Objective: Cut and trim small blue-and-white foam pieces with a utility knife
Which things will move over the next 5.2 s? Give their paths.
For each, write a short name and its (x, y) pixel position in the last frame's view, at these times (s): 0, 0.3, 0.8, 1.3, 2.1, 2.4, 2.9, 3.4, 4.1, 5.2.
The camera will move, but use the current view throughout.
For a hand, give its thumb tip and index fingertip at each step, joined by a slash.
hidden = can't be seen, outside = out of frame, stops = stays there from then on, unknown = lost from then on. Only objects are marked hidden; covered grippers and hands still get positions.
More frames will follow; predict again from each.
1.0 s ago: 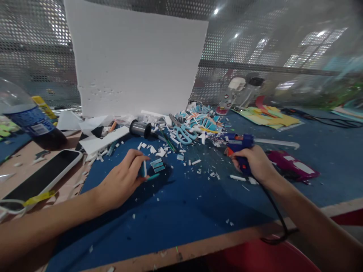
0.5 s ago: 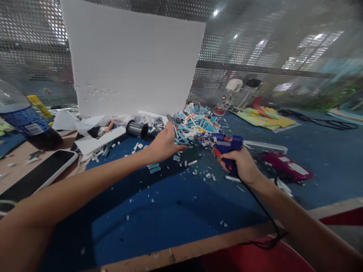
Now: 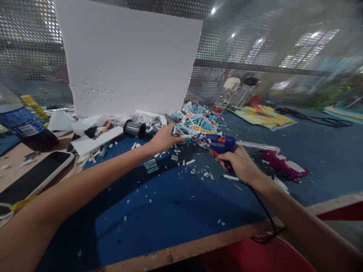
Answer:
blue hot glue gun: (222, 144) (226, 143) (226, 141) (225, 154) (228, 77) (185, 124) (163, 151) (163, 155) (165, 155) (166, 162)
triangular blue-and-white foam piece: (174, 131) (168, 126) hidden hidden (138, 133) (125, 159) (117, 163) (112, 164) (120, 176) (118, 175)
left hand: (184, 140)/(176, 135) (179, 128)/(178, 129) (175, 123)/(176, 126) unknown
right hand: (217, 156)/(218, 160) (220, 155)/(220, 158) (223, 150)/(216, 156) (226, 164)/(218, 171) (225, 97)/(212, 102) (190, 139)/(188, 145) (154, 165)/(157, 169) (151, 161)/(148, 175) (153, 161)/(155, 177) (151, 171)/(160, 190)

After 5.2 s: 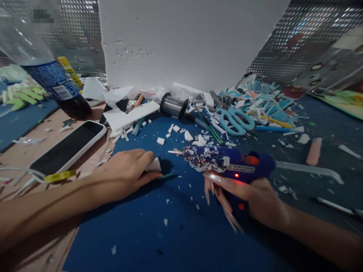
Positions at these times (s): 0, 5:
blue hot glue gun: (237, 165) (254, 163)
triangular blue-and-white foam piece: (154, 165) (161, 170)
left hand: (159, 168)/(148, 167) (163, 166)/(161, 152)
right hand: (210, 174)/(220, 204) (253, 181)/(264, 156)

